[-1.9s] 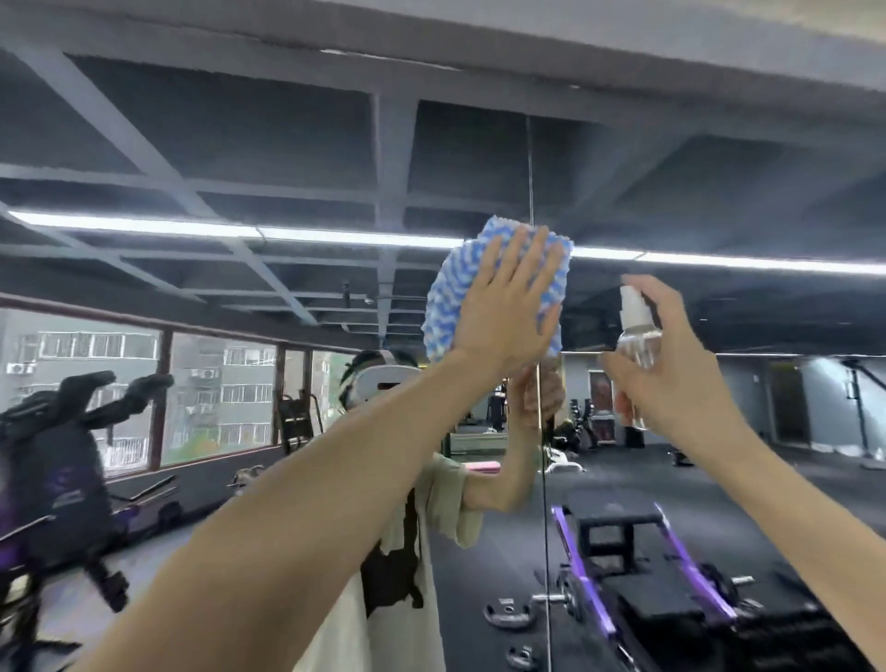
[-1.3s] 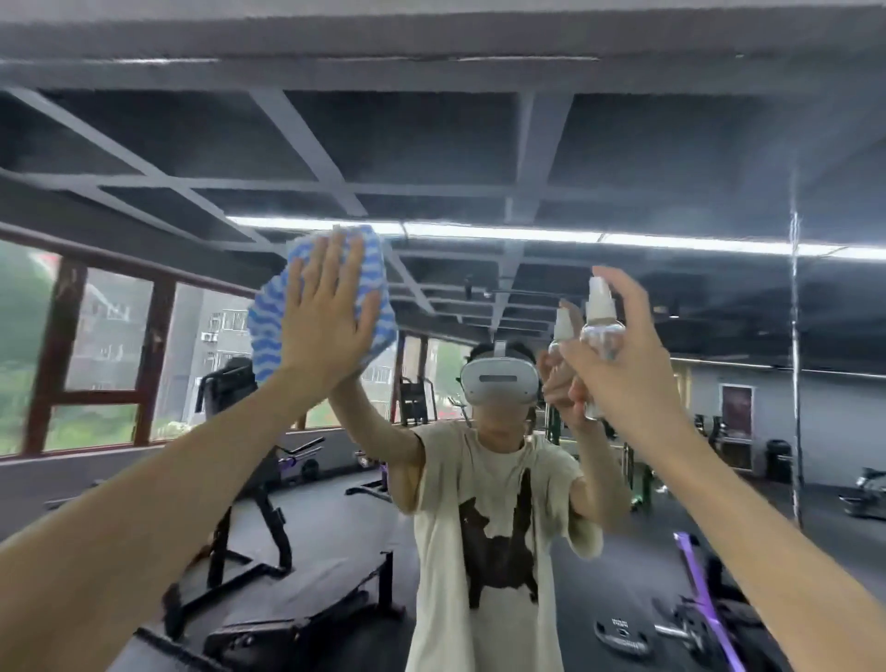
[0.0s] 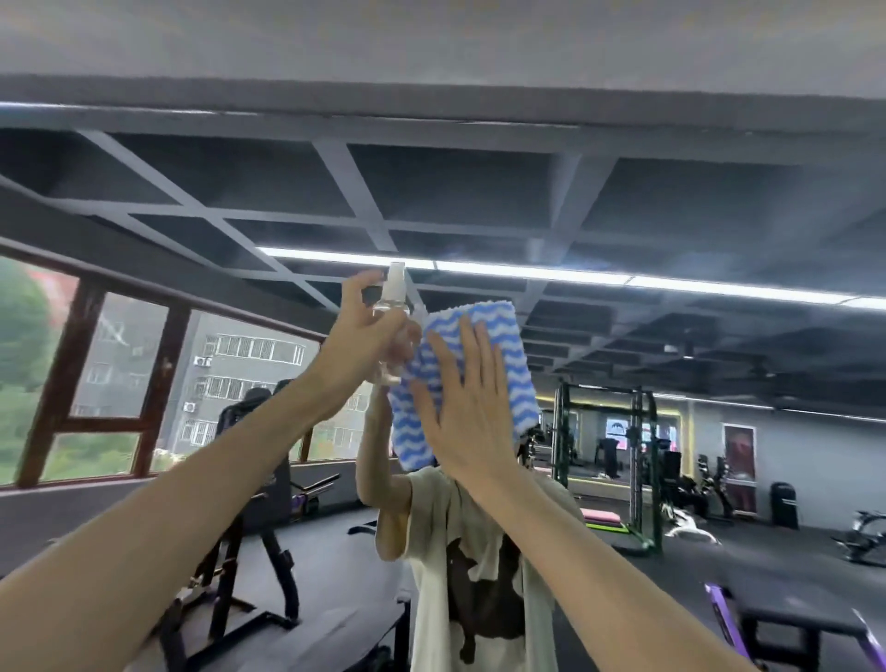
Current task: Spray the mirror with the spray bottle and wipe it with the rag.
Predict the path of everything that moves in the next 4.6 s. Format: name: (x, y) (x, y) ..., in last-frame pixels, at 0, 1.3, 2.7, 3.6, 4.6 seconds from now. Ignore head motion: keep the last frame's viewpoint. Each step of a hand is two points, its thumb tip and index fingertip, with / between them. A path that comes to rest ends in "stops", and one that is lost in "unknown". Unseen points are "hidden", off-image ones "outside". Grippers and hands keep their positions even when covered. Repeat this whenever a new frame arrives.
blue and white striped rag: (464, 377) (465, 229) (781, 618) outside (715, 534)
small clear spray bottle: (392, 319) (352, 278) outside outside (461, 643)
left hand: (406, 311)/(400, 283) (374, 281)/(377, 228) outside/(616, 641) outside (477, 650)/(485, 605)
right hand: (417, 374)/(435, 328) (435, 219)/(426, 181) (720, 610)/(722, 557) outside (689, 522)/(692, 468)

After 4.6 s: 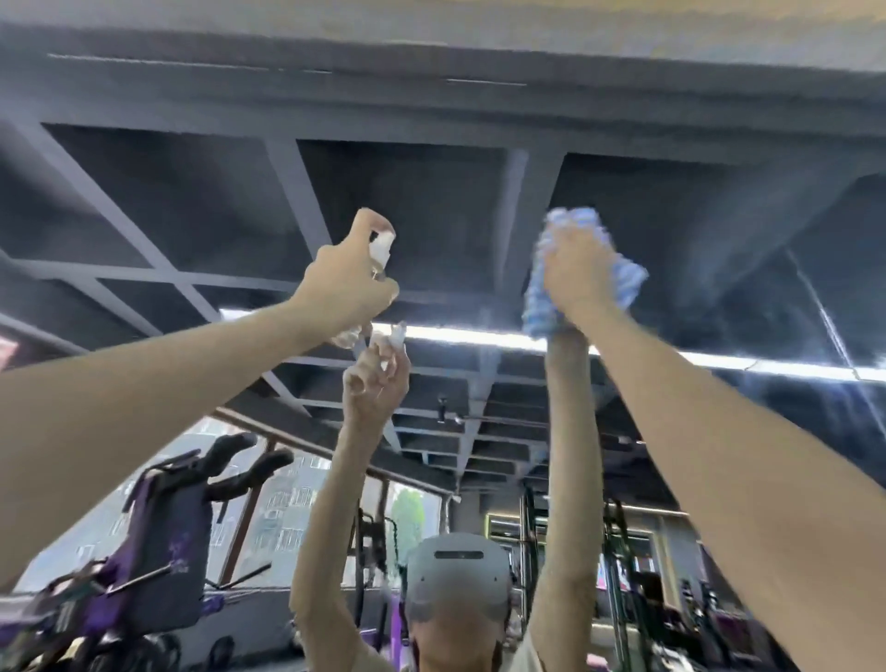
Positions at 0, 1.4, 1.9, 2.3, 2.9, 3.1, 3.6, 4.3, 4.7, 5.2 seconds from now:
blue and white striped rag: (581, 274) (693, 433) outside outside outside outside outside (796, 394) (822, 468) outside
small clear spray bottle: (368, 281) (532, 423) (594, 551) (666, 500) (676, 512) (709, 500) (728, 494) (677, 473) (674, 511) (763, 646)
left hand: (382, 283)/(388, 234) (558, 422)/(567, 366) (612, 552)/(634, 493) (681, 507)/(702, 439) (700, 517)/(713, 451) (728, 504)/(747, 442) (748, 501)/(768, 431) (688, 485)/(719, 417) (687, 519)/(715, 452) (782, 649)/(803, 565)
right hand: (553, 240)/(560, 232) (659, 420)/(628, 389) (849, 481)/(857, 442) outside outside outside outside (800, 423)/(786, 403) (833, 497)/(792, 457) outside

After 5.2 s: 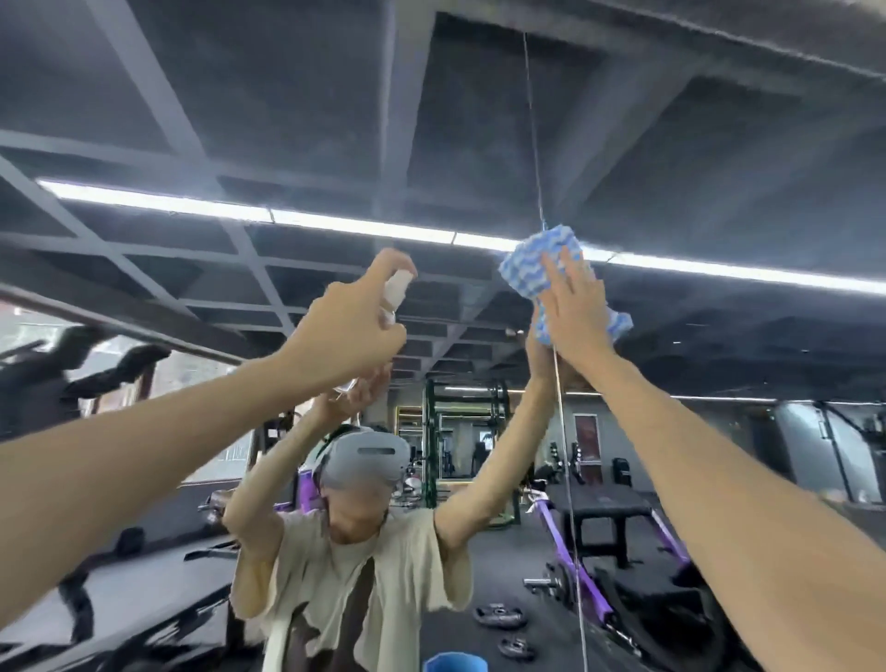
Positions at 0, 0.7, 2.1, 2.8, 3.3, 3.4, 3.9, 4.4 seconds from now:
blue and white striped rag: (556, 281) (545, 386) (318, 506) outside outside outside outside outside
small clear spray bottle: (382, 319) (356, 488) outside outside outside outside outside outside
left hand: (394, 320)/(411, 269) (370, 481)/(376, 438) outside outside outside outside outside outside
right hand: (545, 286)/(547, 259) (530, 398)/(530, 352) (304, 519)/(267, 473) outside outside outside outside outside

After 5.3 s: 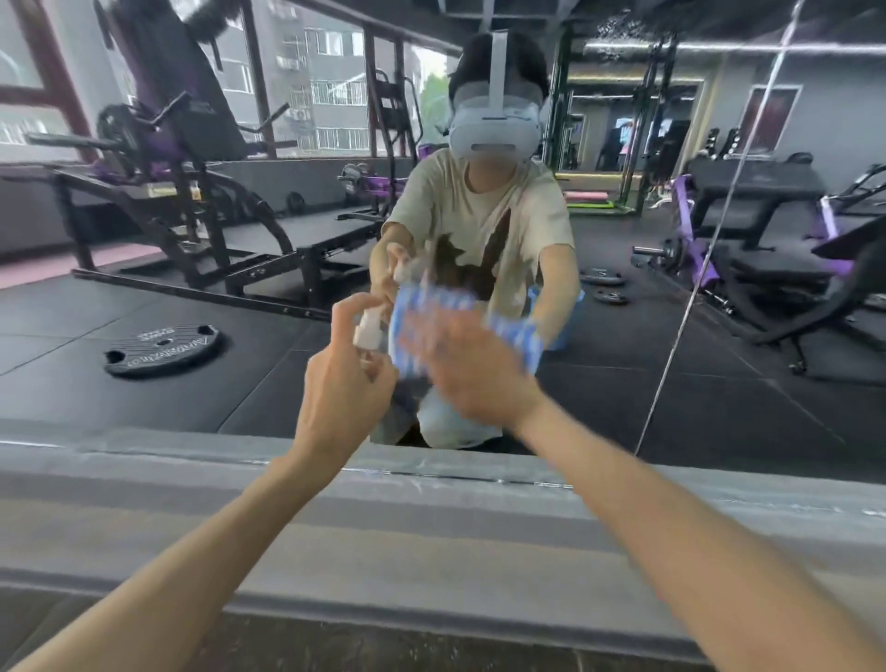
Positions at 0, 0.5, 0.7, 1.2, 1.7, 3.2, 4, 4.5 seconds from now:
blue and white striped rag: (460, 333) (433, 418) (493, 388) (633, 367) (570, 342) (619, 439) (421, 86) outside
small clear spray bottle: (368, 356) (350, 364) (359, 359) (486, 406) (482, 340) (496, 335) (229, 240) (72, 135)
left hand: (379, 356)/(385, 304) (357, 369)/(366, 317) (365, 363)/(376, 315) (482, 398)/(501, 358) (487, 346)/(498, 300) (497, 341)/(518, 289) (251, 243)/(237, 180) (102, 168)/(66, 54)
right hand: (443, 349)/(410, 317) (420, 410)/(390, 395) (480, 391)/(444, 381) (619, 370)/(577, 348) (547, 357)/(510, 315) (621, 409)/(674, 406) (399, 104)/(370, 40) outside

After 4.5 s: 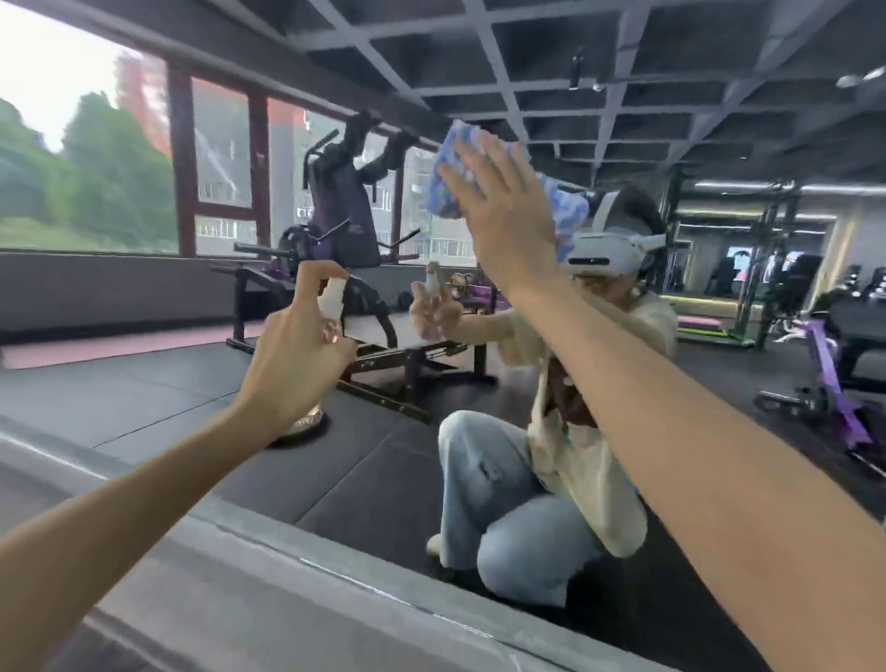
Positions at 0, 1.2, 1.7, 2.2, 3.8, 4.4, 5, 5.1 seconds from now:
blue and white striped rag: (501, 187) outside outside outside outside outside outside outside
small clear spray bottle: (330, 323) outside outside outside outside outside outside outside
left hand: (338, 343)/(344, 275) outside outside outside outside outside outside outside
right hand: (486, 192)/(447, 150) outside outside outside outside outside outside outside

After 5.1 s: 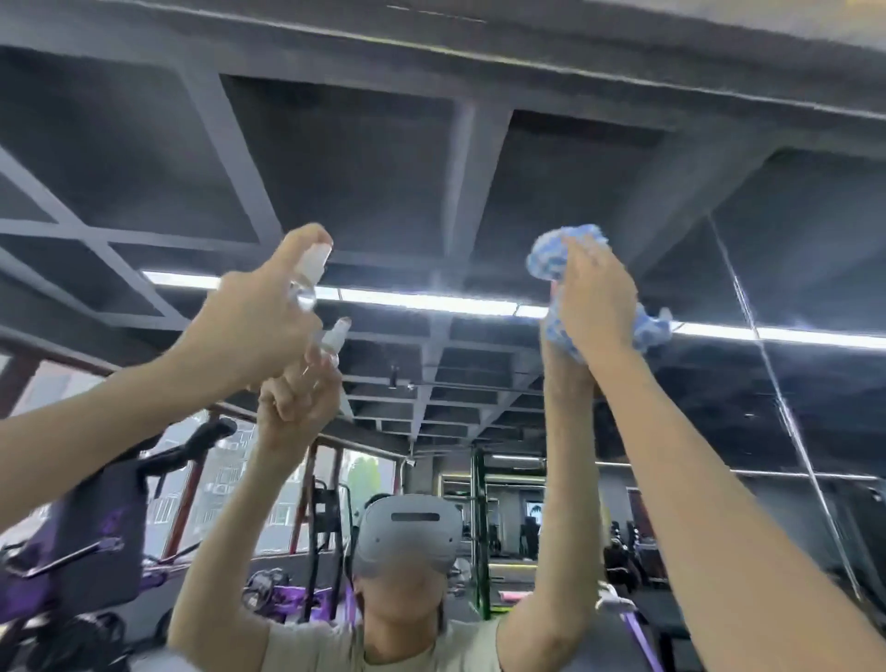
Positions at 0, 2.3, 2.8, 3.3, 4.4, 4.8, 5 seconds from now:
blue and white striped rag: (588, 291) hidden (811, 388) outside outside (622, 669) outside
small clear spray bottle: (303, 291) (490, 233) (495, 310) outside outside outside outside
left hand: (304, 305)/(329, 236) (486, 246)/(520, 183) (498, 318)/(531, 253) outside/(618, 635) outside outside outside/(310, 597)

